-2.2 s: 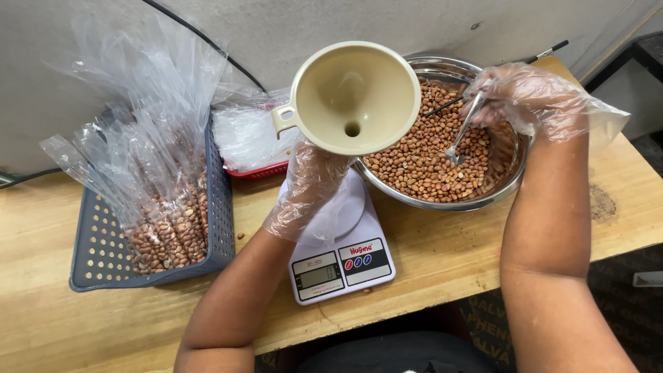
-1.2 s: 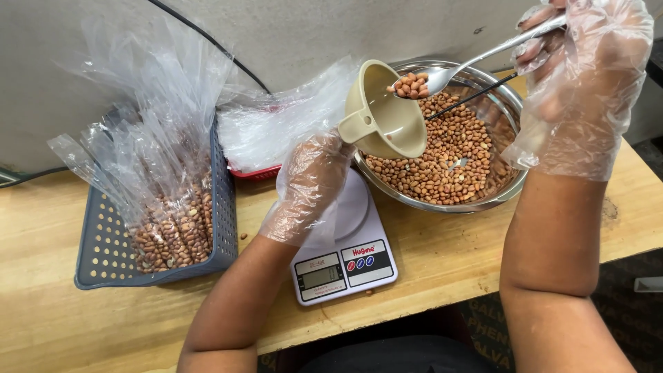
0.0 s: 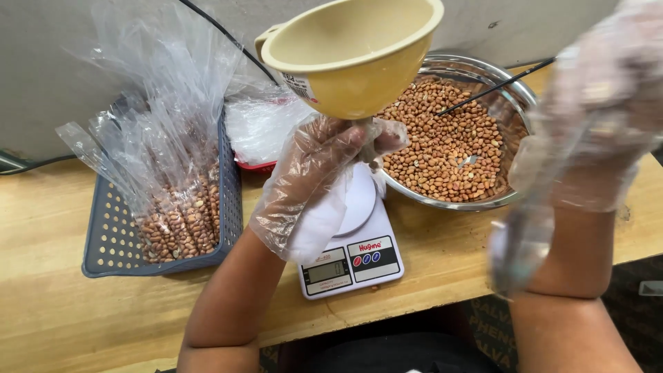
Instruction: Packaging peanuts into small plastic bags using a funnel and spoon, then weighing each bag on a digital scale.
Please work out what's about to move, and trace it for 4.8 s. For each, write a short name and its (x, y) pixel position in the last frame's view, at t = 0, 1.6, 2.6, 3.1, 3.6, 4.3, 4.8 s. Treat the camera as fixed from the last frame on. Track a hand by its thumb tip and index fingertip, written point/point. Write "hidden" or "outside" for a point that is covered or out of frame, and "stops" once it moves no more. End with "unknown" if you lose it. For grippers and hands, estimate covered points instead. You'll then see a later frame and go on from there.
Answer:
beige plastic funnel: (352, 60) (327, 66) (362, 93) (411, 174) (269, 77) (400, 131) (427, 66)
long metal spoon: (534, 202) (523, 137) (538, 78) (568, 73) (498, 121) (522, 82) (502, 94)
narrow clear plastic bag of peanuts: (373, 166) (378, 185) (395, 193) (393, 186) (390, 175) (391, 187) (398, 182)
left hand: (367, 132)/(385, 117) (371, 141)/(357, 95) (364, 137)/(374, 117) (387, 155)/(388, 116) (326, 131)/(352, 104) (369, 141)/(377, 151) (413, 130)/(417, 123)
right hand: (580, 98)/(599, 85) (613, 163)/(607, 192) (635, 21)/(603, 35) outside/(655, 34) (520, 78)/(514, 88) (577, 26)/(565, 33) unknown

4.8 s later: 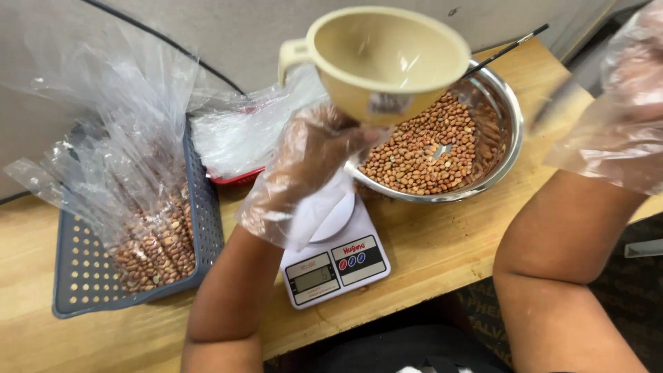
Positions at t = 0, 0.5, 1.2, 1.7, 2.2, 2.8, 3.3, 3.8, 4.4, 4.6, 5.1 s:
beige plastic funnel: (383, 64) (321, 47) (382, 69) (426, 62) (417, 88) stops
long metal spoon: (455, 87) (427, 109) (467, 129) stops
narrow clear plastic bag of peanuts: (363, 186) (366, 198) (368, 203) (360, 192) (366, 192) (326, 199) (313, 218) (311, 231) (311, 231) (311, 231) (327, 212)
left hand: (371, 132)/(376, 124) (349, 114)/(363, 93) (375, 135)/(384, 136) (369, 122)/(366, 128) (368, 185)/(366, 100) (293, 202)/(293, 190) (269, 198)/(269, 180) (241, 213)/(255, 229) (249, 215)/(268, 194) (273, 221)/(274, 221) (392, 235)/(396, 218)

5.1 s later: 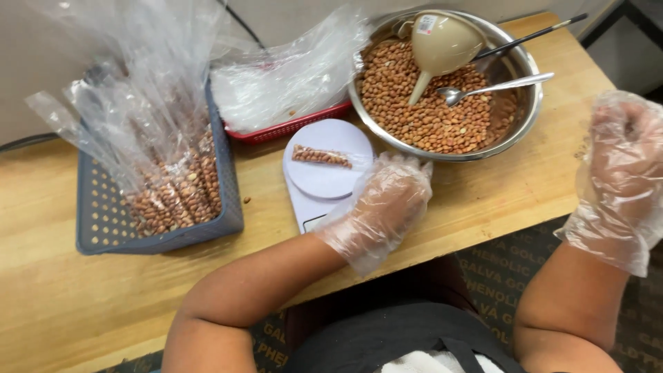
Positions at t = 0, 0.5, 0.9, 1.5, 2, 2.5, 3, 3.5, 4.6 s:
beige plastic funnel: (443, 44) (447, 39) outside outside outside (408, 31) (405, 50) (393, 22) (375, 51)
long metal spoon: (495, 87) (495, 87) (495, 87) (495, 87) (495, 87) (495, 87) (499, 65) (480, 62) outside
narrow clear plastic bag of peanuts: (347, 161) (418, 127) (426, 87) (414, 80) (420, 87) (389, 118) (381, 130) (378, 134) (358, 132)
left hand: (410, 184)/(414, 169) (428, 139)/(428, 141) (425, 104)/(421, 106) (419, 98)/(408, 100) (442, 87)/(441, 67) (421, 88)/(418, 73) (407, 87)/(397, 58) (395, 67)/(395, 57) (355, 75)/(354, 67)
right hand: (611, 105)/(600, 110) (491, 31)/(502, 14) outside outside outside (527, 33)/(566, 35) (531, 38)/(552, 64) (515, 18)/(507, 27) outside

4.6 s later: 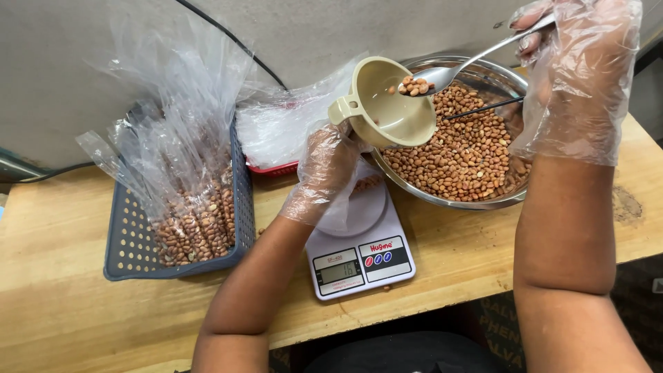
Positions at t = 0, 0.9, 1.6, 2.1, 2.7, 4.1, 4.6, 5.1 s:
beige plastic funnel: (388, 104) (366, 61) (424, 58) (476, 74) (452, 107) stops
long metal spoon: (479, 56) (521, 121) (568, 139) stops
narrow clear plastic bag of peanuts: (368, 180) (363, 189) (365, 208) (341, 219) (357, 221) (439, 138) (401, 177) (408, 151)
left hand: (367, 127)/(367, 119) (372, 126)/(368, 101) (381, 120)/(395, 100) (357, 144)/(363, 133) (379, 123)/(387, 114) (420, 123)/(424, 98) (419, 170)/(432, 127) (389, 208)/(382, 194)
right hand: outside/(559, 8) (581, 76)/(572, 83) (564, 118)/(627, 28) (490, 78)/(488, 89) (429, 103)/(433, 82) (473, 129)/(451, 110) (456, 96)/(463, 102) (446, 72)/(464, 88)

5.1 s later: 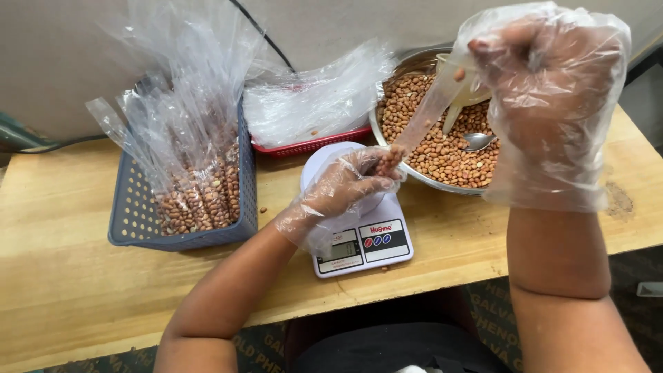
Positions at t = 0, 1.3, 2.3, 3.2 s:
narrow clear plastic bag of peanuts: (416, 124) (362, 188) (362, 188) (300, 163)
left hand: (392, 186)/(386, 172) (304, 175)/(316, 158) (292, 211)/(307, 163) (345, 221)/(339, 170)
right hand: (459, 42)/(474, 62) (485, 122)/(469, 124) (452, 210)/(427, 137) (332, 81)/(310, 91)

